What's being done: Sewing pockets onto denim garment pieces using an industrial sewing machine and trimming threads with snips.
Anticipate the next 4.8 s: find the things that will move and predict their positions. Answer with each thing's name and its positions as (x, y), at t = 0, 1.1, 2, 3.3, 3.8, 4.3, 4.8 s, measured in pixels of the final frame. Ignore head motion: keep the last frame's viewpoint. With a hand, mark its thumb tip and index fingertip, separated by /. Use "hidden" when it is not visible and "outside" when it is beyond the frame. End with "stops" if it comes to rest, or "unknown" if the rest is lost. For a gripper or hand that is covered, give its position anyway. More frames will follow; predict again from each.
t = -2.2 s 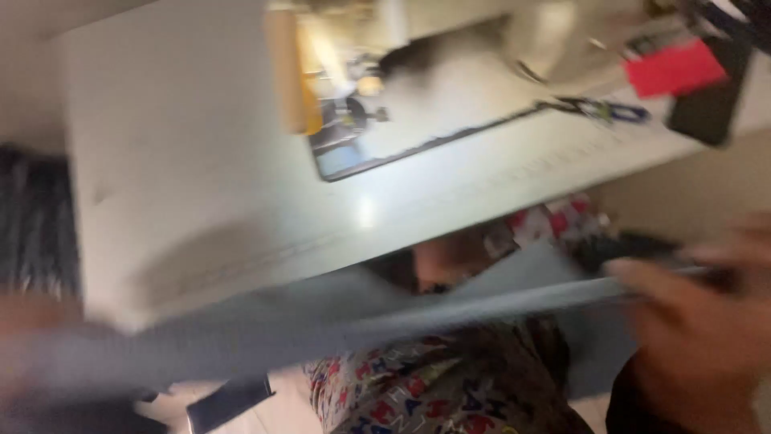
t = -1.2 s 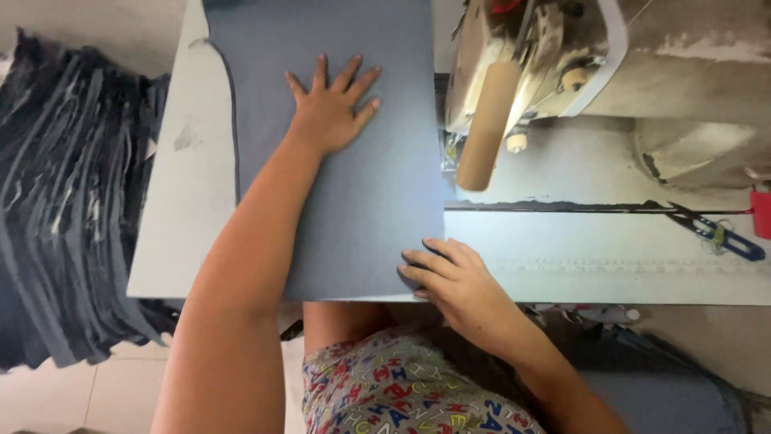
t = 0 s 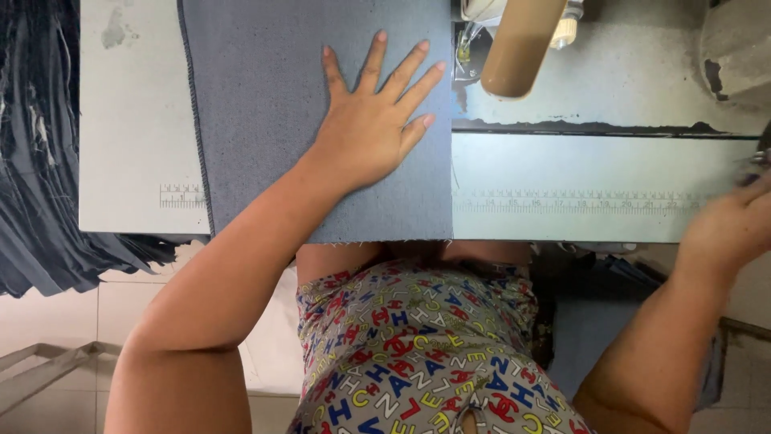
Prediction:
blue denim garment piece: (316, 108) (316, 75) (319, 66) stops
blue thread snips: (761, 157) (466, 127) (468, 122) (460, 121) (469, 124) (459, 120) (463, 121)
left hand: (431, 118)/(442, 67) (447, 149)/(453, 77) stops
right hand: outside/(751, 149) (469, 121)/(493, 127) (477, 122)/(494, 132) (470, 113)/(487, 129) (486, 117)/(496, 132) (464, 116)/(488, 122) (467, 114)/(493, 131)

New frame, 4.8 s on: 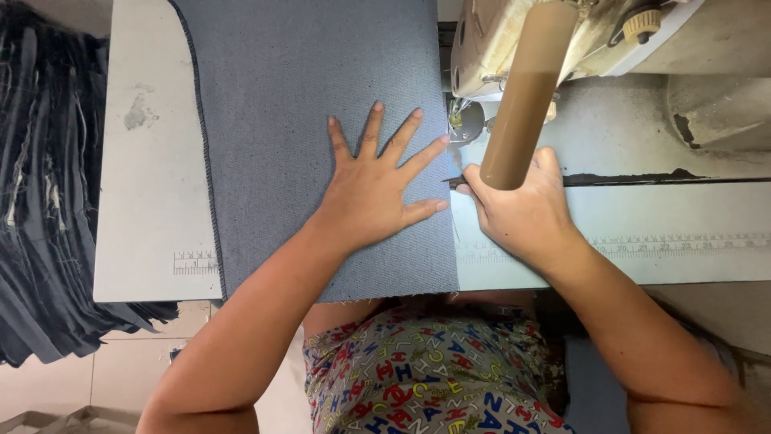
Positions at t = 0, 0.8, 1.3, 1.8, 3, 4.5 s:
blue denim garment piece: (320, 135) (327, 181) (322, 177) (315, 136) (316, 130) (313, 127)
blue thread snips: (457, 181) (453, 343) (460, 348) hidden (450, 139) (451, 138)
left hand: (446, 209)/(446, 140) (441, 157)/(443, 112) (441, 159)/(438, 107) (435, 162)/(441, 113) (438, 166)/(441, 109) (442, 171)/(440, 108)
right hand: (460, 175)/(485, 190) (467, 308)/(442, 290) (470, 312)/(445, 295) (509, 157)/(513, 146) (473, 148)/(467, 144) (475, 143)/(470, 140)

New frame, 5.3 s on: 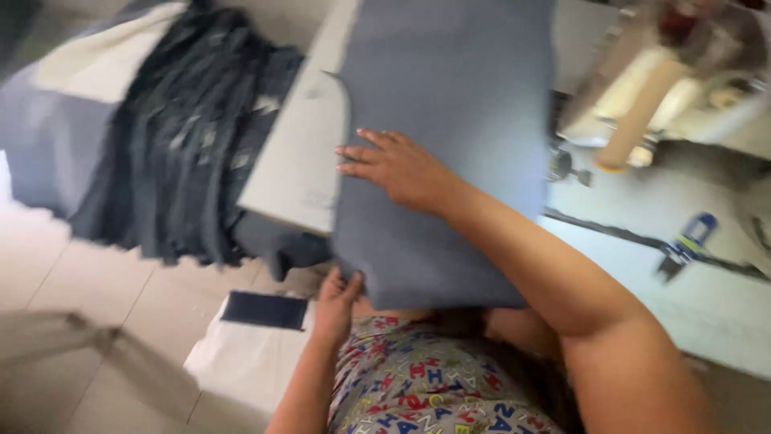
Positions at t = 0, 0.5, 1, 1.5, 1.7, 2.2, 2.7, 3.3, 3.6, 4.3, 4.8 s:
blue denim garment piece: (440, 145) (215, 284) (423, 239) (449, 222) (449, 221) (449, 211) (445, 200) (452, 194) (450, 178) (455, 150) (443, 156)
left hand: (356, 276)/(356, 268) outside (531, 183)/(537, 150) (554, 215)/(567, 185) (557, 211)/(571, 181) (527, 264)/(549, 235) (535, 223)/(547, 184) (527, 166)/(550, 150) (535, 264)/(552, 232) (530, 232)/(545, 217) (536, 236)/(545, 203)
right hand: (397, 176)/(349, 169) (284, 240)/(277, 225) (512, 343)/(505, 309) (521, 273)/(528, 253) (522, 265)/(530, 246) (527, 287)/(529, 266) (527, 280)/(526, 264) (532, 256)/(533, 241) (536, 278)/(538, 261) (553, 253)/(553, 235) (554, 237)/(557, 217)

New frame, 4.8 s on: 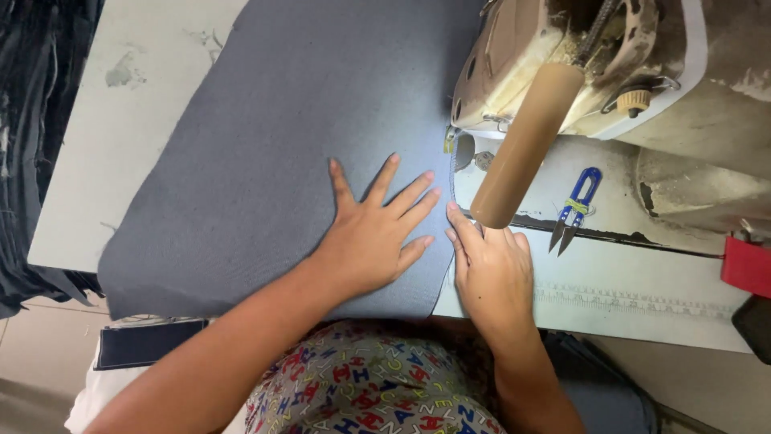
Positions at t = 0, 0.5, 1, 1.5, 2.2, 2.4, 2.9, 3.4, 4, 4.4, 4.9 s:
blue denim garment piece: (307, 151) (283, 146) (293, 89) (321, 122) (309, 137) (311, 139) (309, 139) (334, 167) (341, 190) (358, 227) (366, 201)
blue thread snips: (576, 210) (576, 210) (576, 210) (675, 258) (663, 254) (665, 251) (670, 255) (679, 277) stops
left hand: (428, 239)/(436, 195) (413, 189)/(435, 157) (419, 129)/(446, 105) (229, 61)/(206, 48) (191, 67)/(160, 62) (199, 69)/(161, 59) (201, 66)/(166, 63) (268, 12)/outside outside (257, 144)/(235, 124) (431, 225)/(444, 191)
right hand: (449, 234)/(451, 208) (451, 216)/(447, 192) (608, 223)/(570, 178) (667, 270)/(683, 259) (663, 275)/(672, 271) (660, 272)/(674, 273) (659, 269)/(677, 269) unknown

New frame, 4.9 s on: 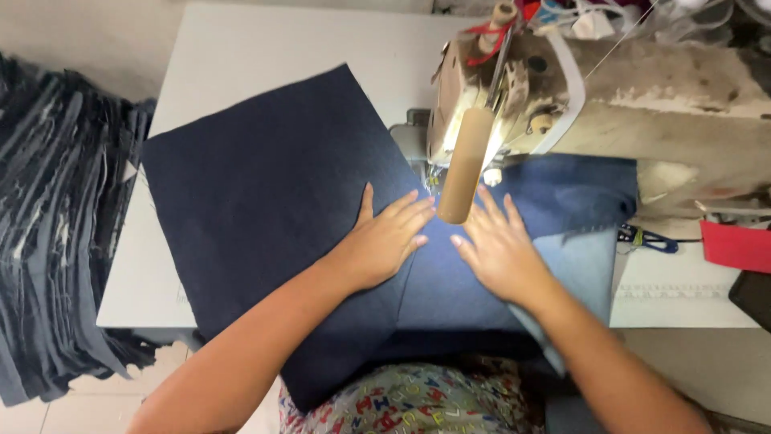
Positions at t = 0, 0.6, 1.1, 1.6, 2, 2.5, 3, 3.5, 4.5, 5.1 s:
blue denim garment piece: (367, 229) (373, 226) (372, 225) (389, 211) (394, 207) (398, 209) (393, 204) (393, 224) (399, 193) (390, 181)
left hand: (425, 240)/(433, 211) (424, 217)/(425, 194) (430, 231)/(430, 202) (428, 258)/(434, 220) (415, 246)/(436, 225) (432, 271)/(441, 232) (416, 242)/(434, 225) (413, 215)/(429, 214) (415, 221)/(430, 210) (406, 252)/(426, 230)
right hand: (453, 243)/(451, 210) (462, 219)/(457, 191) (463, 232)/(467, 198) (471, 251)/(464, 213) (474, 235)/(468, 201) (461, 263)/(457, 227) (458, 236)/(448, 206) (455, 203)/(455, 176) (455, 227)/(448, 197) (459, 258)/(456, 228)

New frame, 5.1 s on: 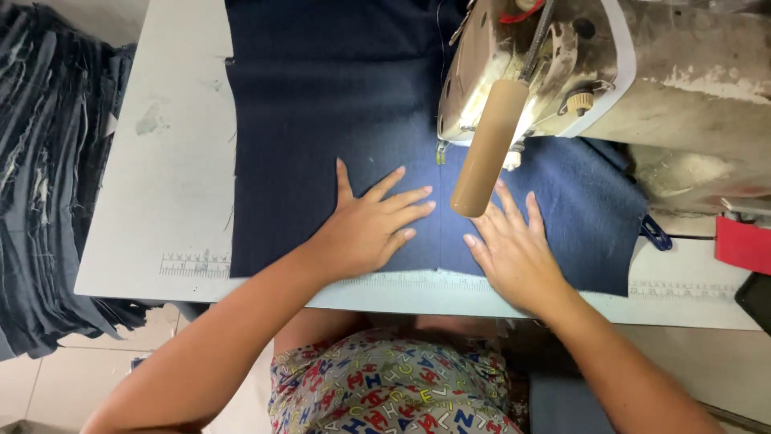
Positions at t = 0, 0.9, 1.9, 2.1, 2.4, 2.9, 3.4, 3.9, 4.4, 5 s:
blue denim garment piece: (398, 151) (372, 101) (292, 189) (297, 226) (321, 264) (392, 274) (398, 256) (386, 234) (382, 218) (389, 200)
left hand: (411, 230)/(433, 208) (416, 151)/(428, 137) (361, 212)/(364, 221) (396, 167)/(413, 134) (403, 231)/(420, 180) (447, 235)/(445, 175) (434, 268)/(442, 223) (418, 232)/(440, 204) (427, 239)/(441, 220) (424, 230)/(435, 210)
right hand: (466, 239)/(465, 206) (482, 169)/(489, 140) (398, 357)/(380, 354) (392, 331)/(380, 323) (530, 329)/(523, 312) (581, 242)/(601, 228) (572, 231)/(598, 212) (566, 189)/(585, 168) (567, 154)/(583, 156) (480, 305)/(478, 281)

